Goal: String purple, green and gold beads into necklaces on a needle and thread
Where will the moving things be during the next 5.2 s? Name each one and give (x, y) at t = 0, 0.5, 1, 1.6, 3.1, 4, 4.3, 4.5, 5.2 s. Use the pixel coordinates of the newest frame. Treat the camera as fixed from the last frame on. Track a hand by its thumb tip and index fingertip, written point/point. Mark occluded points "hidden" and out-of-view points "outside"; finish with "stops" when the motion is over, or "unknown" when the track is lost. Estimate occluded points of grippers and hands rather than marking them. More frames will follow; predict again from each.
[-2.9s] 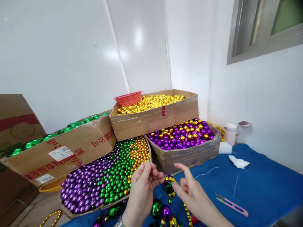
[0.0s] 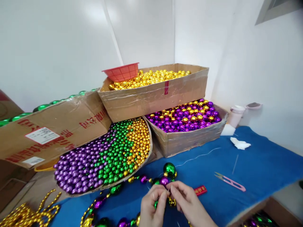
purple, green and gold bead necklace: (151, 197) (155, 200) (155, 194) (154, 194) (152, 196) (155, 196) (156, 195) (157, 197) (158, 197)
left hand: (167, 193)/(171, 200) (158, 187)/(161, 199) (158, 183)/(158, 181) (157, 185)/(157, 192) (159, 193)/(157, 197) (131, 189)/(139, 191) (136, 180)/(138, 194) (138, 178)/(141, 193) (147, 177)/(158, 178)
right hand: (169, 188)/(167, 195) (172, 176)/(174, 183) (165, 175)/(166, 181) (159, 178)/(160, 183) (161, 183)/(163, 190) (181, 170)/(184, 179) (182, 162)/(180, 170) (178, 161)/(181, 169) (174, 171)/(172, 174)

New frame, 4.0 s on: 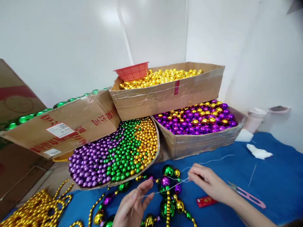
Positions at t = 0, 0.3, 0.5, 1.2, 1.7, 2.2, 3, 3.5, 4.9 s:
left hand: (138, 190)/(146, 192) (143, 181)/(145, 196) (145, 180)/(148, 195) (155, 180)/(165, 181) (158, 186)/(162, 196) (159, 186)/(162, 195) (159, 185)/(162, 193) (163, 193)/(166, 202) (165, 184)/(169, 196)
right hand: (190, 176)/(194, 185) (192, 167)/(189, 176) (188, 165)/(190, 174) (183, 176)/(181, 179) (170, 179)/(164, 178) (170, 188)/(168, 194) (168, 194)/(169, 199) (165, 195)/(160, 198) (171, 198)/(176, 204)

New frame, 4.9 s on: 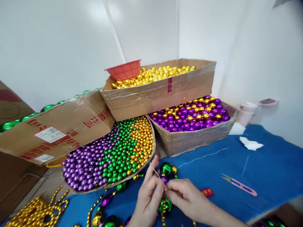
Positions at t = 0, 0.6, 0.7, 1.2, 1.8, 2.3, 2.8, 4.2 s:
purple, green and gold bead necklace: (162, 201) (176, 186) (178, 183) (177, 181) (174, 185) (174, 186) (174, 184) (177, 185)
pink thread snips: (240, 185) (240, 185) (240, 185) (234, 175) (191, 189) (191, 191) (216, 176) (216, 176)
red lighter: (206, 193) (206, 193) (206, 193) (206, 193) hidden hidden (200, 190) (195, 189)
length of white thread: hidden (187, 165) (188, 162) (184, 173) (180, 175) (181, 175) (177, 170) (180, 170)
left hand: (159, 182)/(164, 193) (181, 188)/(185, 174) (186, 191)/(193, 185) (180, 187)/(187, 172) (179, 192)/(182, 172) (177, 193)/(186, 172) (178, 188)/(179, 167) (180, 191)/(184, 167)
right hand: (166, 195)/(171, 201) (191, 142)/(187, 149) (193, 141)/(187, 149) (236, 179)/(230, 176) (191, 185)/(190, 192) (191, 185)/(191, 194) (204, 189)/(197, 180) (188, 185)/(198, 194)

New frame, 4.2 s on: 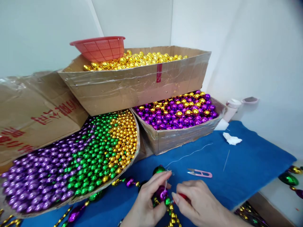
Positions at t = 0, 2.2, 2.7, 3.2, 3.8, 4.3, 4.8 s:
red lighter: (183, 198) (198, 203) stops
length of white thread: (167, 177) (155, 226) outside (144, 214) (146, 204) (137, 213) (142, 215)
left hand: (166, 200)/(172, 174) outside/(129, 201) unknown

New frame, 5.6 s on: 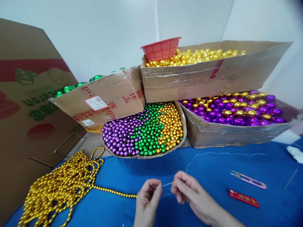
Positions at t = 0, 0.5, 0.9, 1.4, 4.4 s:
long gold bead strand: (64, 187) (43, 197) (41, 198) (40, 197) hidden
length of white thread: (168, 187) (168, 198) (167, 193) (164, 191) (209, 183)
left hand: (164, 186)/(163, 186) (166, 188)/(166, 195) (165, 188)/(165, 198) (165, 187)/(166, 194) (201, 192)/(203, 187)
right hand: (177, 180)/(173, 188) (170, 198)/(167, 200) (171, 188)/(170, 192) (171, 191)/(164, 187) (186, 196)/(180, 198)

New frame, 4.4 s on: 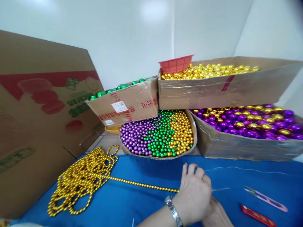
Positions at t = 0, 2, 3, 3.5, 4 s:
long gold bead strand: (83, 178) (99, 176) (93, 176) (108, 156) hidden
short gold bead strand: hidden (180, 225) (181, 182) (196, 170) (231, 169)
length of white thread: (219, 189) (225, 213) (210, 198) (204, 188) (204, 188)
right hand: (196, 198)/(189, 200) (225, 224)/outside (219, 180)/(225, 187) (156, 181)/(155, 180) (232, 165)/(222, 164)

